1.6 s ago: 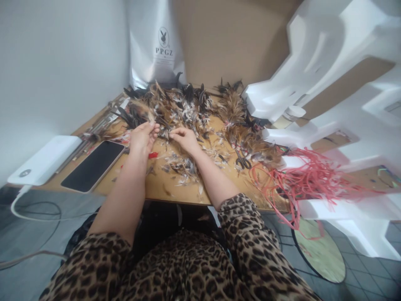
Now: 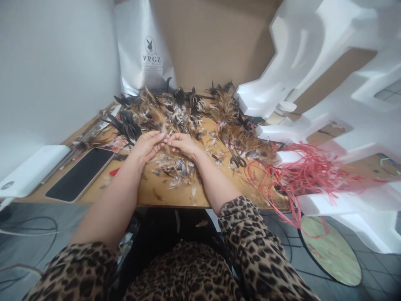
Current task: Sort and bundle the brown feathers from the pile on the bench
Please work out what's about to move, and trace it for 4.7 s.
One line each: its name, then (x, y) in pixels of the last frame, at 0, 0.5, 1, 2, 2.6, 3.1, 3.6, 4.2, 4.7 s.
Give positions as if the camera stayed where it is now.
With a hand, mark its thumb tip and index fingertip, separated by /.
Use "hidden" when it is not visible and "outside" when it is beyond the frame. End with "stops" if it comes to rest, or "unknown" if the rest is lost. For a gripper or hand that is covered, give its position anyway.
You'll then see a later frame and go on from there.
bunch of brown feathers: (160, 122) (155, 120) (162, 123) (166, 124) (162, 124) (158, 124) (157, 123) (144, 120) (144, 121)
left hand: (166, 135)/(166, 135) (162, 133)/(161, 132) (165, 137)/(165, 136) (170, 140)/(168, 139) (171, 141)/(170, 141) (164, 138)/(165, 136) (163, 137)/(164, 136) (153, 131)/(153, 131) (153, 131)/(152, 131)
right hand: (167, 143)/(170, 143) (169, 139)/(171, 137) (173, 143)/(169, 134) (173, 135)/(175, 133) (167, 135)/(172, 138) (164, 142)/(164, 136) (169, 136)/(169, 134) (182, 138)/(181, 139) (164, 148)/(169, 147)

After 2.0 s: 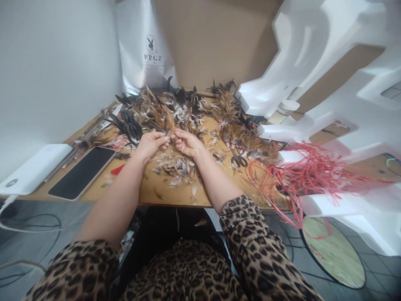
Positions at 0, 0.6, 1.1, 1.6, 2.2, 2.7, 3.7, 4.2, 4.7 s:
bunch of brown feathers: (167, 123) (163, 123) (158, 123) (157, 122) (145, 120) (145, 120) (162, 124) (165, 125) (168, 127)
left hand: (170, 139)/(169, 139) (172, 140)/(171, 140) (165, 137)/(166, 135) (164, 136)/(165, 135) (154, 130)/(154, 130) (153, 130)/(153, 130) (168, 137)/(168, 137) (170, 139)/(169, 139) (171, 140)/(172, 141)
right hand: (174, 134)/(175, 132) (168, 134)/(173, 137) (165, 141)/(165, 136) (170, 136)/(170, 134) (183, 138)/(182, 139) (165, 147)/(170, 147) (170, 135)/(170, 135) (169, 137)/(172, 136) (170, 135)/(174, 136)

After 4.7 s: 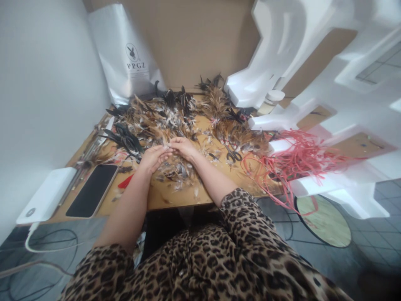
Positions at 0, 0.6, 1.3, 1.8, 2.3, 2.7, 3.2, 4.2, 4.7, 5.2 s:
bunch of brown feathers: (164, 136) (163, 136) (156, 135) (160, 137) (162, 137) (166, 137) (169, 138) (169, 138) (152, 132) (148, 133)
left hand: (168, 148)/(169, 148) (169, 149)/(170, 149) (163, 147)/(165, 145) (166, 149)/(166, 149) (170, 150)/(170, 151) (171, 151)/(171, 152) (174, 153)/(173, 154) (171, 152)/(171, 154) (161, 144)/(161, 145) (156, 142)/(157, 142)

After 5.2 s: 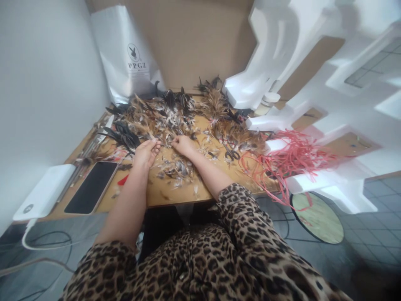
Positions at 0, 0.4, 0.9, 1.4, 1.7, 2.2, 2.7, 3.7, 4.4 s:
bunch of brown feathers: (148, 130) (149, 129) (155, 130) (160, 133) (163, 134) (163, 134) (147, 130) (150, 131) (152, 132)
left hand: (157, 140)/(157, 140) (158, 140)/(158, 141) (163, 143)/(163, 143) (165, 144)/(165, 144) (168, 145)/(167, 146) (170, 146)/(170, 149) (156, 139)/(155, 141) (159, 142)/(159, 143) (160, 144)/(161, 143)
right hand: (172, 144)/(173, 145) (176, 142)/(174, 142) (173, 139)/(175, 138) (169, 141)/(172, 140) (167, 143)/(170, 143) (168, 141)/(171, 143) (169, 147)/(171, 149) (177, 137)/(175, 134) (177, 140)/(173, 140)

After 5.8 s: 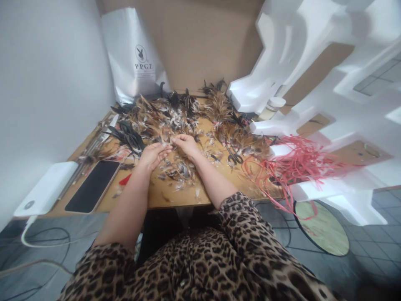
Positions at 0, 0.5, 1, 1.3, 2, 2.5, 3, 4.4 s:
bunch of brown feathers: (163, 134) (167, 135) (157, 133) (156, 133) (152, 132) (152, 131) (159, 133) (162, 132)
left hand: (167, 145)/(168, 146) (171, 147)/(171, 148) (164, 143)/(164, 144) (163, 143)/(164, 144) (160, 141)/(160, 143) (161, 141)/(160, 143) (165, 144)/(165, 144) (167, 145)/(167, 145)
right hand: (172, 139)/(173, 141) (171, 141)/(172, 143) (181, 144)/(180, 142) (173, 146)/(176, 145) (175, 145)/(175, 146) (174, 147)/(175, 149) (176, 141)/(177, 143) (182, 133)/(179, 135)

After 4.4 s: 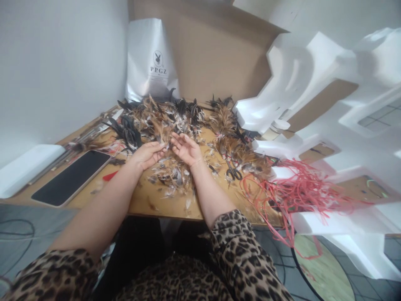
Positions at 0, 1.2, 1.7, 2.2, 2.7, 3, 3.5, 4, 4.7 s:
bunch of brown feathers: (162, 132) (157, 130) (158, 130) (159, 130) (161, 130) (164, 130) (154, 125) (156, 129) (158, 127)
left hand: (165, 146)/(165, 146) (163, 143)/(164, 143) (164, 144)/(165, 144) (164, 144)/(165, 144) (166, 146)/(167, 146) (167, 147)/(167, 147) (159, 141)/(159, 141) (161, 143)/(162, 141) (162, 143)/(163, 141)
right hand: (183, 137)/(180, 138) (169, 145)/(169, 146) (170, 144)/(169, 145) (172, 138)/(174, 139) (166, 142)/(170, 143) (167, 141)/(170, 143) (162, 151)/(162, 142) (171, 139)/(172, 141) (170, 138)/(169, 138)

